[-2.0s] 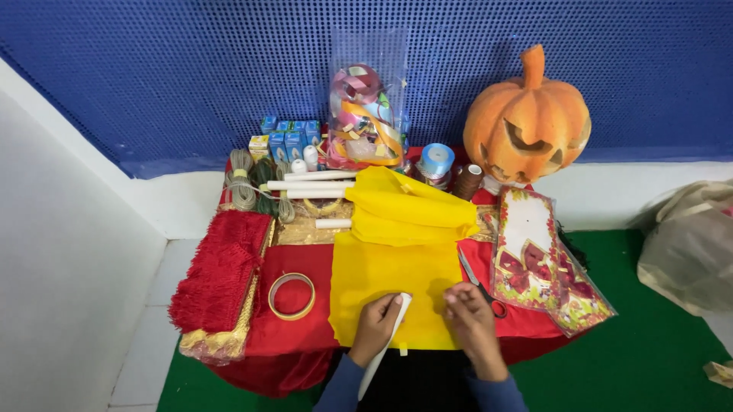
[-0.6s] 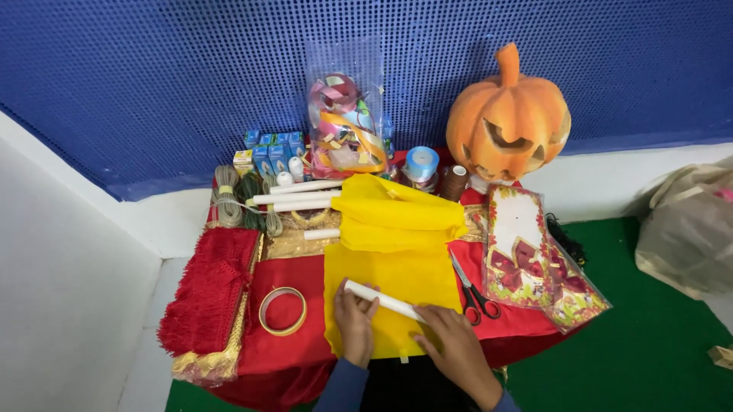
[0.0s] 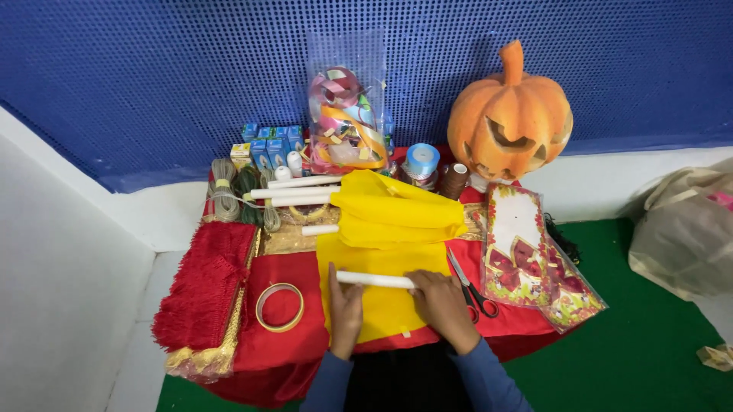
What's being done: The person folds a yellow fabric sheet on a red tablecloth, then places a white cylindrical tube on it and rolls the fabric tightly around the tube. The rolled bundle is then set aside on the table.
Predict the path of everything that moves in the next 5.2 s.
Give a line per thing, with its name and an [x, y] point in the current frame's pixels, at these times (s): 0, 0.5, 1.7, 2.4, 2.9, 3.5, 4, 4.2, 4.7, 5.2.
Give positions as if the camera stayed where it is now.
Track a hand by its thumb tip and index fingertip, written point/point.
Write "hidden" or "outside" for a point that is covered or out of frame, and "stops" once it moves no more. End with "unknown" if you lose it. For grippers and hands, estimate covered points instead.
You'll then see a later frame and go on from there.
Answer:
white cylindrical tube: [380, 280] [390, 294] [393, 305] [395, 307] [389, 305] stops
left hand: [358, 284]/[330, 264] [330, 269]/[333, 252] [307, 307]/[302, 283] [312, 309]/[329, 290] [307, 309]/[328, 291] [307, 310]/[327, 291] [306, 310]/[329, 294] [307, 309]/[329, 294] [313, 313]/[334, 296] [341, 317]/[356, 305]
right hand: [413, 292]/[406, 275] [422, 301]/[415, 286] [459, 305]/[451, 290] [467, 307]/[451, 300] [463, 306]/[445, 298] [461, 308]/[445, 299] [463, 308]/[445, 298] [462, 308]/[445, 298] [449, 314]/[442, 300] [431, 322]/[426, 313]

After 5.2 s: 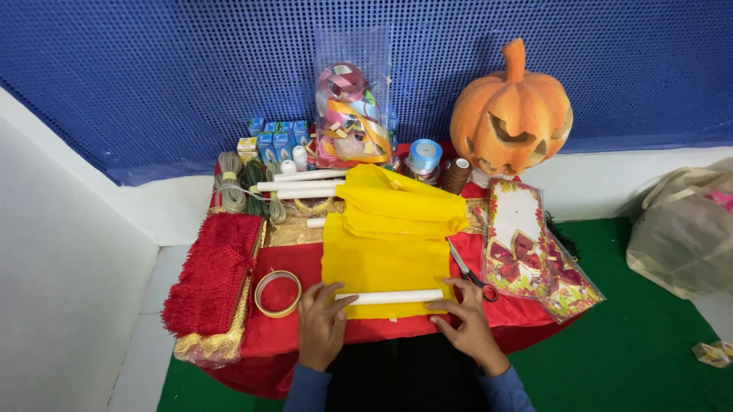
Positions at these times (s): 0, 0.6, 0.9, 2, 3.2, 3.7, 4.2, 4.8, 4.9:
left hand: [343, 308]/[357, 298] [353, 309]/[356, 302] [355, 313]/[356, 297] [341, 321]/[336, 281] [368, 321]/[365, 294] [367, 320]/[366, 292] [368, 316]/[364, 296] [364, 310]/[365, 300] [363, 311]/[364, 299]
right hand: [431, 316]/[427, 307] [431, 312]/[431, 306] [432, 311]/[431, 305] [449, 308]/[458, 278] [431, 311]/[437, 289] [431, 312]/[433, 293] [432, 306]/[432, 300] [409, 314]/[412, 298] [404, 311]/[405, 297]

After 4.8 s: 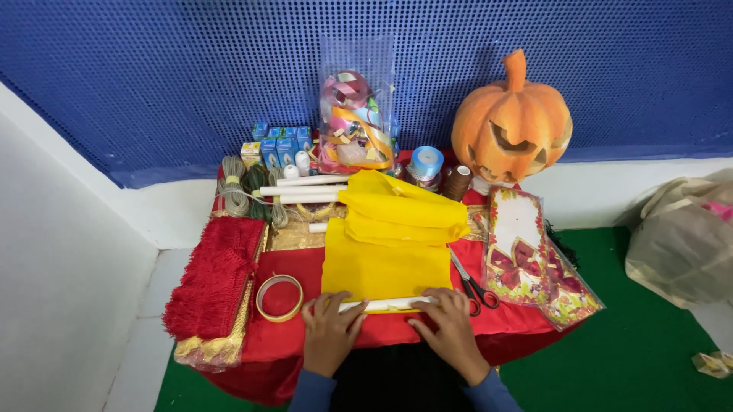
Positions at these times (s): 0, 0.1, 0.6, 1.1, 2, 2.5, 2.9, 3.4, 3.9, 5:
right hand: [409, 319]/[413, 303] [405, 316]/[406, 302] [399, 308]/[402, 308] [400, 307]/[405, 308] [400, 308]/[405, 309] [400, 310]/[400, 300] [399, 313]/[393, 298] [389, 319]/[396, 301] [391, 317]/[396, 304] [405, 299]/[391, 290]

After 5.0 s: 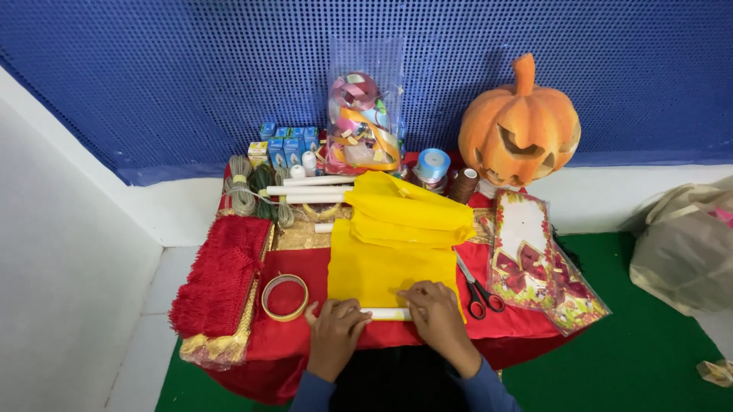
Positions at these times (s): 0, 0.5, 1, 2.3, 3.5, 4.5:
left hand: [369, 321]/[366, 318] [369, 316]/[367, 316] [367, 310]/[368, 307] [406, 340]/[390, 305] [400, 332]/[391, 302] [369, 317]/[367, 298]
right hand: [411, 303]/[397, 293] [406, 325]/[398, 308] [405, 319]/[396, 303] [428, 308]/[417, 296] [426, 317]/[418, 309] [428, 318]/[422, 306]

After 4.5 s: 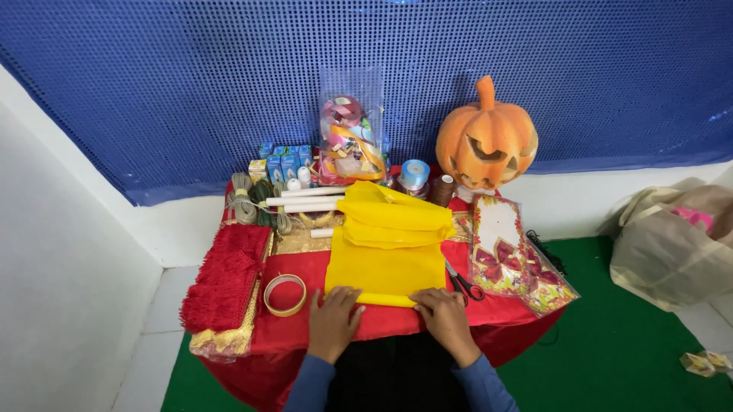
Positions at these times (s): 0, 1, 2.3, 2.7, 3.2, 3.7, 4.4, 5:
left hand: [362, 307]/[360, 291] [369, 312]/[372, 298] [359, 307]/[365, 301] [355, 306]/[364, 305] [356, 304]/[364, 301] [358, 308]/[362, 302] [357, 305]/[361, 302] [384, 333]/[362, 299]

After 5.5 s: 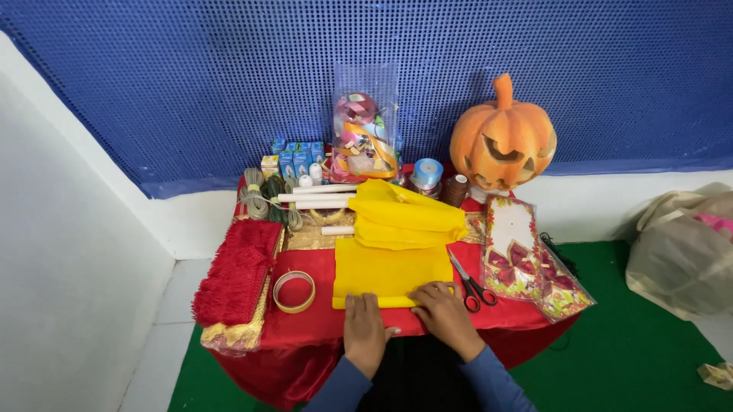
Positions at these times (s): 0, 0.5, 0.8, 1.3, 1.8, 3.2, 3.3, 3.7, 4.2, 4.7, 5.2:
flat yellow fabric sheet: [393, 276] [393, 276] [391, 280] [393, 280] [393, 279] [393, 273] [393, 272] [393, 271] [392, 271] [393, 285] [398, 296]
left hand: [397, 330]/[370, 294] [404, 325]/[368, 297] [401, 331]/[369, 299] [410, 340]/[391, 297] [423, 339]/[392, 292] [407, 304]/[384, 269] [408, 301]/[384, 266] [409, 293]/[383, 261] [407, 291]/[379, 261] [411, 313]/[383, 274] [425, 354]/[401, 304]
right hand: [413, 309]/[409, 295] [414, 305]/[408, 293] [413, 309]/[408, 296] [415, 311]/[408, 299] [417, 306]/[409, 297] [416, 295]/[404, 282] [418, 295]/[405, 281] [416, 288]/[408, 279] [413, 290]/[407, 278] [422, 307]/[409, 293] [428, 316]/[415, 302]

